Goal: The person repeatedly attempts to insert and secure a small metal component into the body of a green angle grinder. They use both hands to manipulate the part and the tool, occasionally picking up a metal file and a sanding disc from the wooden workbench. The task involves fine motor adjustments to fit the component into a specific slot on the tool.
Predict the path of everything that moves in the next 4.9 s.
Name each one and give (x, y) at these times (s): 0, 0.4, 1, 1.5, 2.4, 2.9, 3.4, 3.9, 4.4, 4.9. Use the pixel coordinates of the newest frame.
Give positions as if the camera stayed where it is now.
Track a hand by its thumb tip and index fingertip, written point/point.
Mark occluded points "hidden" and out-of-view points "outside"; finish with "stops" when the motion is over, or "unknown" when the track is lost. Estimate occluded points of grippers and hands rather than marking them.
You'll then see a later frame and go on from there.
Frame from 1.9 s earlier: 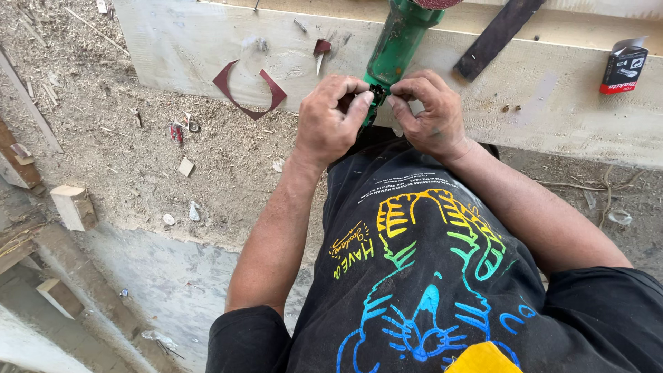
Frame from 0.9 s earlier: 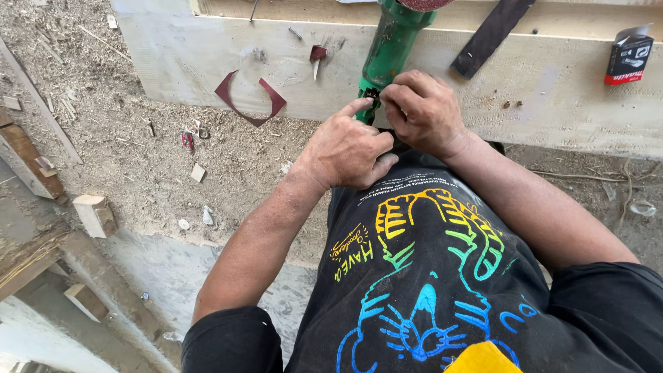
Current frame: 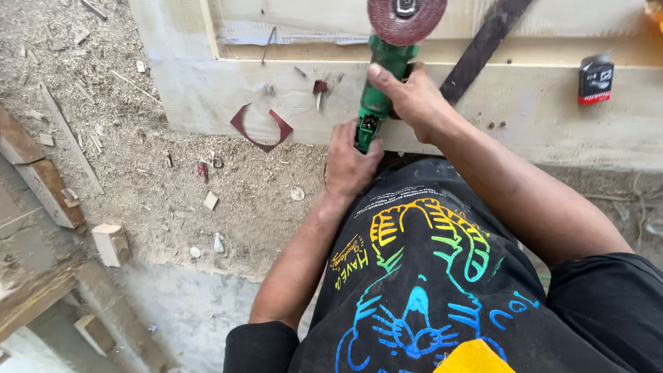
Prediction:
green angle grinder with sanding disc: (390, 64) (410, 48) (425, 22) (426, 45) (390, 60) (388, 89) (403, 86) (449, 84) stops
thin metal nail: (268, 45) (268, 45) (268, 45) (268, 45) (273, 63) (272, 86) (253, 84) (275, 94) (289, 96) (324, 96)
left hand: (377, 145)/(358, 121) (421, 148)/(364, 94) (402, 123)/(374, 79) (335, 106)/(345, 114) (269, 51)/(263, 49) (271, 66)/(263, 55) (253, 76)/(246, 64) (272, 58)/(271, 67) (275, 38)/(292, 55) (319, 90)/(321, 79)
right hand: (380, 75)/(397, 76) (412, 99)/(357, 44) (410, 55)/(388, 47) (422, 57)/(403, 36) (379, 46)/(388, 58) (376, 80)/(414, 97) (404, 90)/(426, 108) (334, 107)/(332, 89) (317, 105)/(313, 91) (332, 93)/(323, 83)

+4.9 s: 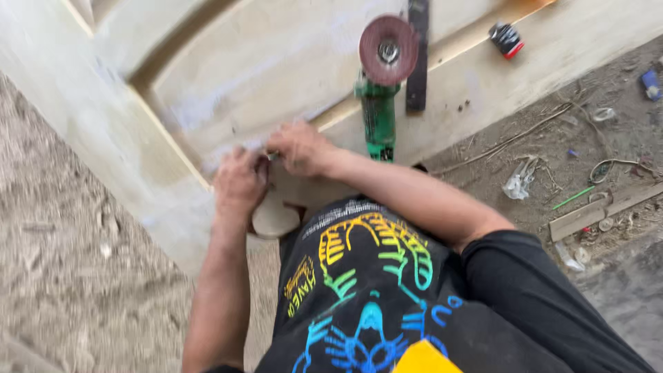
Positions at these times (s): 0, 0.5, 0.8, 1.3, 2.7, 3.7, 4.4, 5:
thin metal nail: (269, 156) (349, 156) (348, 148) (345, 135) hidden hidden hidden hidden
small metal component: hidden hidden hidden (365, 144) (352, 180) (352, 185) (343, 172) (355, 178)
left hand: (267, 154)/(265, 145) (346, 170)/(343, 165) (352, 156)/(348, 156) (334, 126)/(330, 129) (349, 185)/(345, 175) (348, 189)/(346, 180) (344, 180)/(341, 173) (344, 182)/(345, 173)
right hand: (278, 152)/(268, 147) (369, 150)/(369, 141) (364, 153)/(367, 144) (365, 147)/(369, 132) (359, 187)/(355, 188) (362, 189)/(362, 186) (365, 172)/(373, 185) (362, 180)/(360, 183)

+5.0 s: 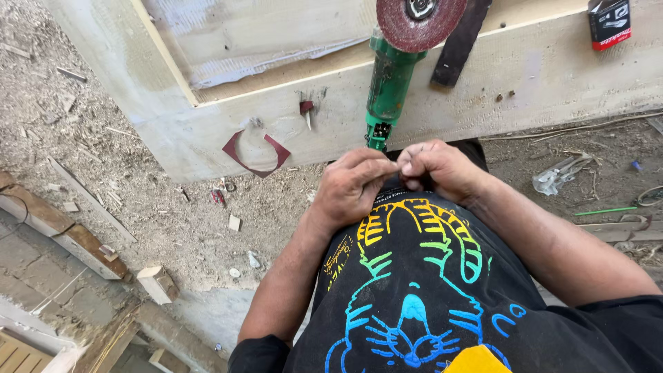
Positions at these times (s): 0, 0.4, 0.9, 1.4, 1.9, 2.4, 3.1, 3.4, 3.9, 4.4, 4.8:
green angle grinder with sanding disc: (394, 68) (394, 68) (394, 68) (395, 69) (400, 67) (400, 67) (400, 67) (394, 56) (402, 49) (384, 71) (366, 73)
thin metal nail: hidden hidden hidden hidden (339, 154) (315, 147) hidden hidden hidden hidden hidden
small metal component: (399, 168) (385, 151) (389, 135) (386, 136) (387, 130) (391, 128) (395, 132) hidden hidden hidden hidden
left hand: (385, 174)/(390, 164) (375, 150)/(376, 144) (361, 141)/(359, 136) (379, 137)/(375, 129) (354, 139)/(355, 129) (327, 128)/(326, 120) (325, 112)/(321, 104) (336, 80)/(331, 59) (254, 86)/(251, 84) outside outside
right hand: (404, 169)/(401, 171) (394, 154)/(395, 150) (397, 132)/(401, 133) (396, 132)/(401, 134) (392, 133)/(399, 132) (394, 132)/(400, 132) (398, 133)/(406, 135) (390, 130)/(394, 132) (397, 137)/(405, 140) (385, 146)/(395, 147) (383, 142)/(387, 143)

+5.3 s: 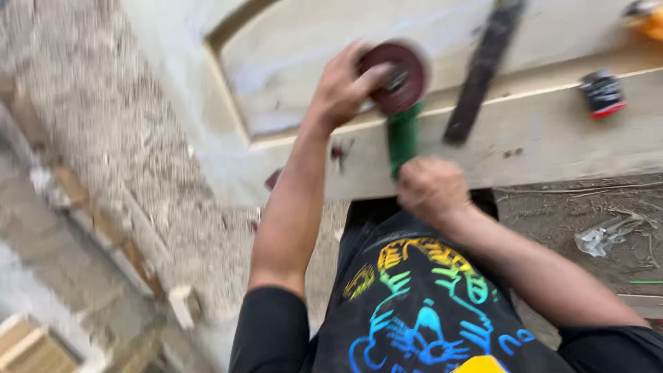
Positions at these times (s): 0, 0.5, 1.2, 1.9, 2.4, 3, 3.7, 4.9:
thin metal nail: hidden (382, 170) (369, 178) (383, 176) (383, 179) (375, 179) (360, 160) hidden
left hand: (389, 77)/(383, 62) (368, 172)/(366, 168) (364, 193)/(364, 185) (374, 185)/(377, 181) (373, 187)/(374, 179) (372, 190)/(370, 185) (361, 169)/(357, 161) (400, 177)/(396, 169)
right hand: (402, 183)/(409, 187) (400, 174)/(403, 174) (397, 172)/(403, 174) (400, 173)/(405, 174) (399, 172)/(404, 172) (400, 169)/(406, 171) (418, 170)/(418, 165) (414, 168)/(415, 160)

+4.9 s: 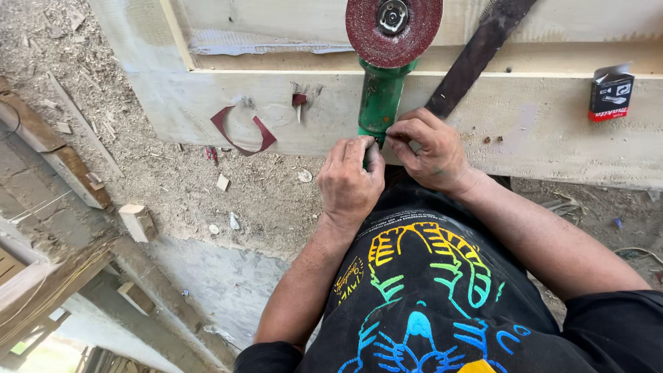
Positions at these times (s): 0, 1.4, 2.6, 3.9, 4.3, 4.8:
green angle grinder with sanding disc: (383, 83) (380, 77) (380, 71) stops
left hand: (372, 147)/(369, 138) (365, 141)/(360, 137) (349, 123)/(345, 125) (368, 142)/(371, 133) (371, 130)/(361, 129) (369, 142)/(369, 134)
right hand: (391, 138)/(393, 129) (390, 157)/(377, 135) stops

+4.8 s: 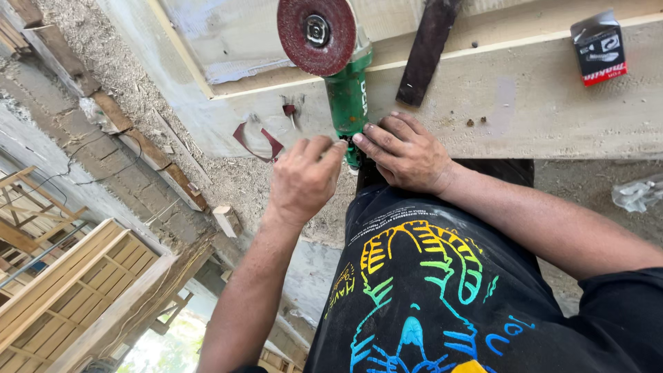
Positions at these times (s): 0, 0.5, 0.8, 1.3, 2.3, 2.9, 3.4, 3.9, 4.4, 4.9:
green angle grinder with sanding disc: (346, 83) (345, 84) (343, 90) (349, 86) (359, 75) (339, 90) (344, 91) (347, 87) (362, 88) (364, 91)
left hand: (341, 152)/(341, 145) (353, 139)/(344, 143) (323, 147)/(326, 154) (317, 153)/(319, 153) (290, 149)/(298, 144) (292, 155)/(297, 147) (310, 162)/(315, 155) (341, 163)/(332, 155) (354, 149)/(348, 149) (363, 163)/(362, 150)
right hand: (376, 162)/(353, 139) (374, 160)/(358, 138) (371, 153)/(362, 137) (357, 142)/(372, 131) (379, 137)/(386, 132) (362, 156)/(364, 150) (371, 156)/(364, 151) (378, 149)/(388, 131) (373, 147)/(390, 133) (381, 151)/(379, 142)

